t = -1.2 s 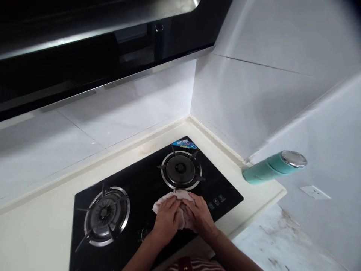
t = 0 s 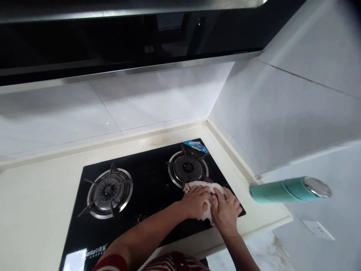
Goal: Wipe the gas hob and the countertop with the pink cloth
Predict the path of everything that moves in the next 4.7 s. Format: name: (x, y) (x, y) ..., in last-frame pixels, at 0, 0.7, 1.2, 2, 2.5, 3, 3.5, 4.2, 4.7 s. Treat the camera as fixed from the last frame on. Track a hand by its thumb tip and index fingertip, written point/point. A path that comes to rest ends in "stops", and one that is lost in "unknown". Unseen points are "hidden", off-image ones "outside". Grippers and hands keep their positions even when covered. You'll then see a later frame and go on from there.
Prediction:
pink cloth: (209, 197) (191, 214) (225, 202) (218, 165) (252, 245) (280, 219) (230, 249) outside outside
left hand: (207, 205)/(212, 195) (184, 222)/(192, 215) (185, 236)/(194, 228) (193, 236)/(197, 226) (192, 232)/(196, 224) (192, 232)/(196, 223) (194, 234)/(198, 224) outside outside
right hand: (214, 197)/(214, 190) (185, 219)/(186, 207) (227, 207)/(232, 204) (220, 165)/(221, 161) (262, 248)/(256, 238) (282, 222)/(278, 209) unknown

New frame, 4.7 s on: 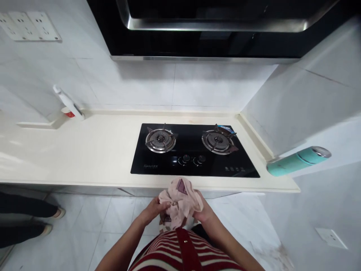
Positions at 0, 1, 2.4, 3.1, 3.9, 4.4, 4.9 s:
pink cloth: (180, 202) (192, 200) (144, 178) (220, 182) (232, 170) (210, 174) (233, 187)
left hand: (171, 203)/(171, 199) (175, 193)/(173, 194) (143, 185)/(141, 177) (222, 194)/(225, 182) (216, 174)/(216, 167) (192, 199)/(186, 198) (175, 226)/(168, 224)
right hand: (188, 188)/(175, 195) (211, 186)/(212, 194) (158, 190)/(154, 181) (243, 185)/(237, 181) (251, 162)/(249, 159) (204, 168)/(206, 156) (229, 174)/(217, 170)

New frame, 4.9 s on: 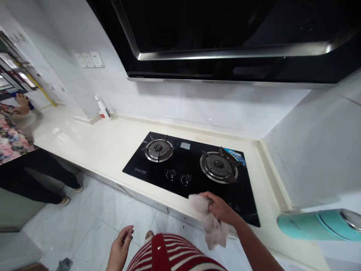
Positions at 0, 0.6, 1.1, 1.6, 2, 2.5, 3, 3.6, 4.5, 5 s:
pink cloth: (209, 221) (203, 211) (198, 181) (169, 203) (267, 261) (228, 224) (154, 190) (133, 182) (160, 171) (181, 159)
left hand: (133, 232)/(133, 228) (127, 240)/(128, 236) (138, 230)/(138, 226) (139, 226)/(140, 223) (155, 217)/(155, 215) (168, 212)/(168, 209) (146, 205)/(144, 197) (130, 177)/(128, 175) (161, 172)/(166, 163) (182, 162)/(186, 154)
right hand: (210, 205)/(199, 195) (205, 196)/(196, 186) (198, 183)/(195, 175) (174, 217)/(168, 207) (278, 256)/(274, 249) (220, 220)/(223, 215) (149, 193)/(151, 189) (175, 192)/(173, 189) (202, 195)/(206, 191) (202, 195)/(206, 190)

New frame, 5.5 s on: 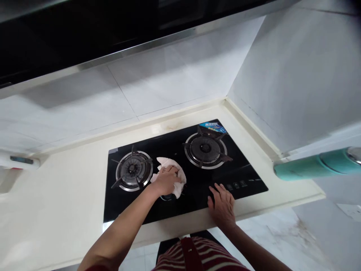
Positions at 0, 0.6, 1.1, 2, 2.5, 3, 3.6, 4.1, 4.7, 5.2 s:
pink cloth: (170, 175) (171, 172) (170, 174) (168, 177) (178, 191) (170, 195) (161, 199) (114, 213) (116, 245) (191, 229)
left hand: (173, 186)/(181, 184) (181, 185)/(184, 181) unknown

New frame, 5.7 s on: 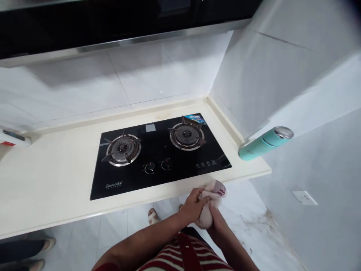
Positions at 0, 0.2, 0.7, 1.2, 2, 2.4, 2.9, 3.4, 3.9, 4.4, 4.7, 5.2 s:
pink cloth: (210, 201) (204, 192) (191, 157) (187, 198) (156, 141) (140, 133) (150, 141) (145, 166) (136, 176) (128, 196) (164, 196) (128, 204)
left hand: (206, 197)/(206, 193) (195, 189)/(199, 183) (129, 182)/(124, 178) (129, 183)/(125, 179) (130, 186)/(126, 181) (130, 187)/(127, 181) (130, 186)/(127, 181) (132, 187)/(128, 181) (134, 189)/(122, 183) (131, 204)/(124, 190) (163, 210)/(160, 192) (126, 218)/(125, 201)

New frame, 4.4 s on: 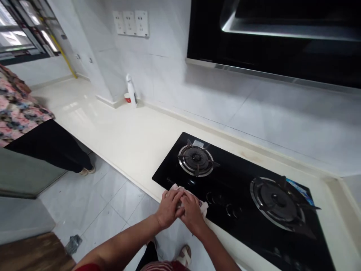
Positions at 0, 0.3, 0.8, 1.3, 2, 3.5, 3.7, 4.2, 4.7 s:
pink cloth: (185, 199) (219, 234) (179, 205) (147, 182) (240, 245) (216, 228) (191, 213) (143, 181) (130, 195)
left hand: (185, 209)/(185, 191) (216, 249)/(221, 228) (174, 216)/(182, 201) (139, 190)/(142, 178) (230, 250)/(240, 236) (211, 235)/(213, 230) (186, 221)/(187, 213) (132, 195)/(132, 193) (126, 192)/(129, 187)
right hand: (182, 209)/(177, 197) (212, 247)/(207, 234) (176, 217)/(174, 207) (140, 188)/(139, 181) (233, 261)/(231, 236) (209, 240)/(213, 225) (185, 223)/(190, 211) (136, 187)/(141, 180) (134, 183)/(132, 184)

